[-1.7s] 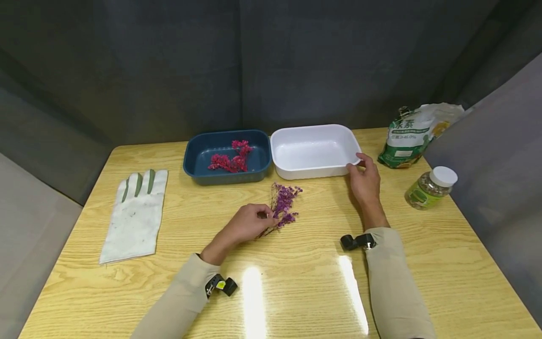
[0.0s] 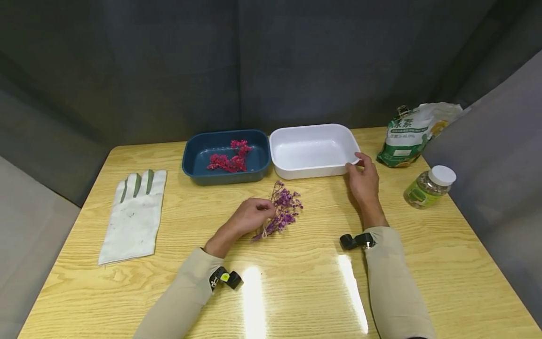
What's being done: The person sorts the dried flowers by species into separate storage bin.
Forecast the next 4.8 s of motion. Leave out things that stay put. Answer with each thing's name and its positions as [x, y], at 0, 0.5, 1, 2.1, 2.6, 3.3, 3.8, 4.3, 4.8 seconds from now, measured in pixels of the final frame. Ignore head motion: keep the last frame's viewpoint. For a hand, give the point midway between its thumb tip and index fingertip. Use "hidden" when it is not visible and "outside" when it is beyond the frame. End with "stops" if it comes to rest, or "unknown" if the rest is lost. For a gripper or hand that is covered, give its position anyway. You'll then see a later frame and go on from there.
long purple dried flower sprig: [283, 199] [283, 199] [287, 199] [287, 170] [293, 150] [303, 134] [308, 155] stops
left hand: [284, 213] [280, 219] [277, 227] [288, 195] [294, 174] [299, 155] [305, 152] [300, 164] [290, 182]

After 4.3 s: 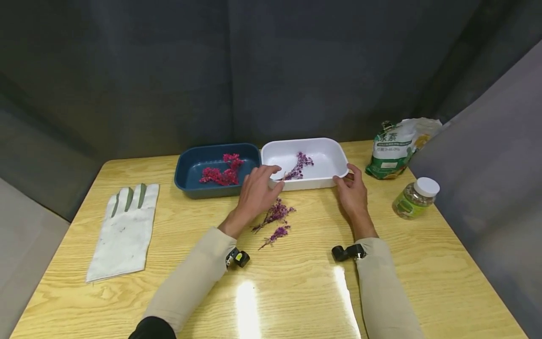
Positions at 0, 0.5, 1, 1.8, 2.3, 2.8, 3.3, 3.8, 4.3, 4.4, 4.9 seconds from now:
branched purple dried flower sprig: [277, 213] [277, 213] [277, 213] [278, 213] [279, 212] [280, 206] [278, 195] [282, 176] [289, 168] [289, 164] [294, 157]
left hand: [290, 175] [281, 193] [276, 206] [271, 222] [271, 222] [274, 217] [274, 209] [276, 192] [284, 178] [284, 174] [290, 166]

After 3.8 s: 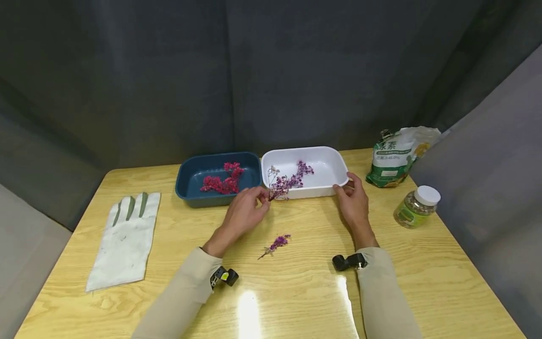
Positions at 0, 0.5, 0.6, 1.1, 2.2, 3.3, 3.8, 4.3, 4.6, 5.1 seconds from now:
branched purple dried flower sprig: [281, 184] [288, 175] [288, 171] [294, 164] [298, 180] stops
small purple dried flower sprig: [278, 243] [278, 243] [278, 243] [278, 243] [278, 243] [278, 243] [278, 243] [279, 241] [279, 233] [282, 207]
left hand: [276, 200] [283, 186] [284, 181] [290, 174] [289, 191] [286, 229] [280, 242] [279, 242] [278, 238] [282, 213]

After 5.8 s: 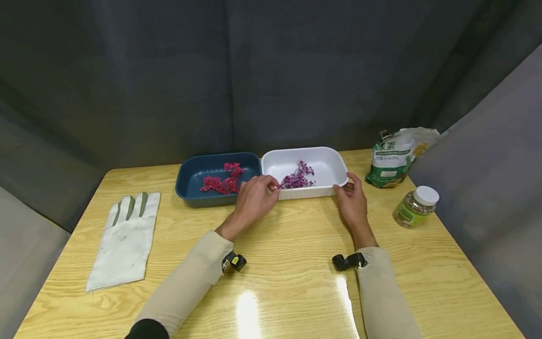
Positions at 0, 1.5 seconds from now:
left hand: [285, 188] [280, 176]

